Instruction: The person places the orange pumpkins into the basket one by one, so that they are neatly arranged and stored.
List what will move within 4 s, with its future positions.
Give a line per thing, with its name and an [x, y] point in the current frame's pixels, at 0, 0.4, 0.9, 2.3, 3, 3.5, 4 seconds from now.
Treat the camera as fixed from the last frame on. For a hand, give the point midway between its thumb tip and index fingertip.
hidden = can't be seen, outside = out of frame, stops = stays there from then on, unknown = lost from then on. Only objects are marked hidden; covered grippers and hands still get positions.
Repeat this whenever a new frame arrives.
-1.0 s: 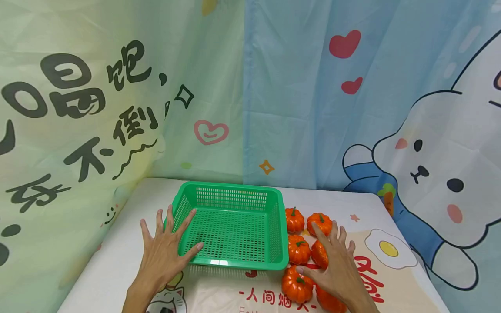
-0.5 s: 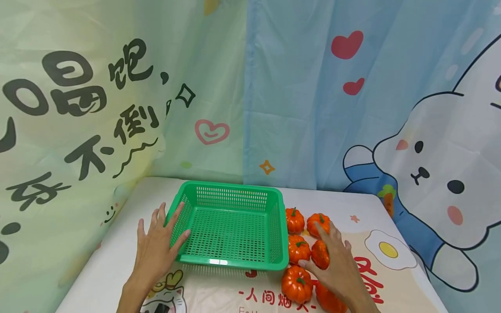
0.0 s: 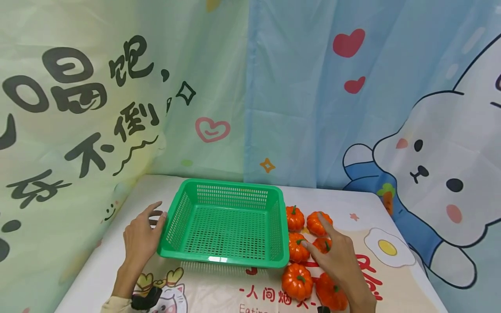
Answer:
right hand: [315, 226] [313, 221] [312, 221] [304, 215] [303, 212] stops

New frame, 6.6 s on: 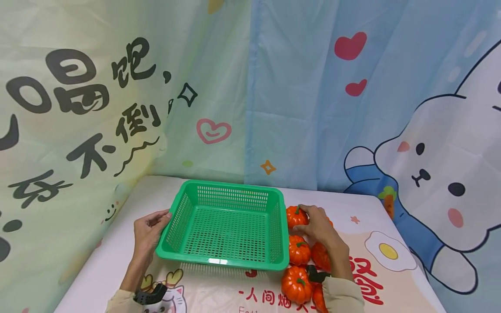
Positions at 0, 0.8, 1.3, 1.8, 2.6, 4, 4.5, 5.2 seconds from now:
small orange pumpkin: [297, 217] [300, 217] [302, 215] [303, 214] [304, 213] [297, 210] [287, 211] [270, 216]
right hand: [298, 216] [306, 213] [308, 212] [309, 211] [310, 210] [303, 208] [293, 208] [276, 213]

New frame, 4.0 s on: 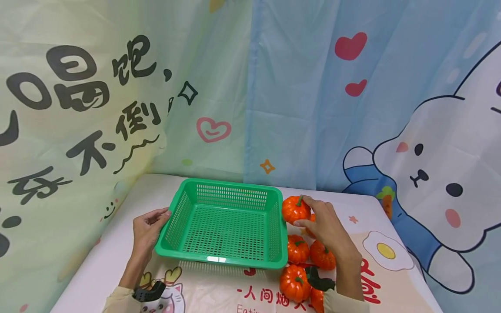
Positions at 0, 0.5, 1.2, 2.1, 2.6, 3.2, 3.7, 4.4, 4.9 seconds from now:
small orange pumpkin: [296, 210] [286, 210] [269, 215] [248, 221] [237, 224] [225, 228] [217, 232] [206, 234] [198, 237]
right hand: [302, 207] [292, 207] [275, 212] [254, 218] [243, 220] [230, 226] [222, 229] [211, 232] [203, 237]

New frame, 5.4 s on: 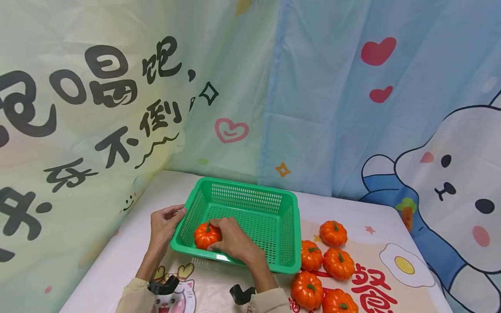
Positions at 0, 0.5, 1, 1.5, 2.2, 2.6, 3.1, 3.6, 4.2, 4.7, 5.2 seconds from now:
right hand: [213, 238] [212, 239] [211, 238] [211, 238] [212, 236] [212, 239] [214, 237] [217, 233] [223, 229] [231, 225] [241, 220]

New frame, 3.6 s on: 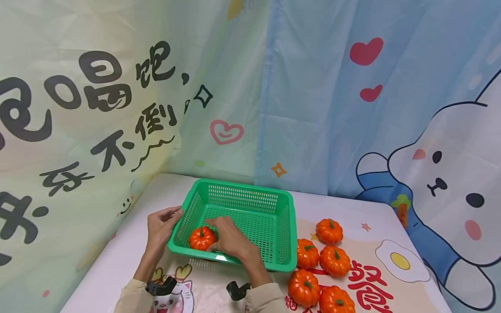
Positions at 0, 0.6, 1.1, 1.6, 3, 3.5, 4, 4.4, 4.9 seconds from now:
right hand: [214, 233] [220, 229] [227, 225] [237, 220] [280, 210] [295, 209] [308, 209] [318, 211] [326, 213]

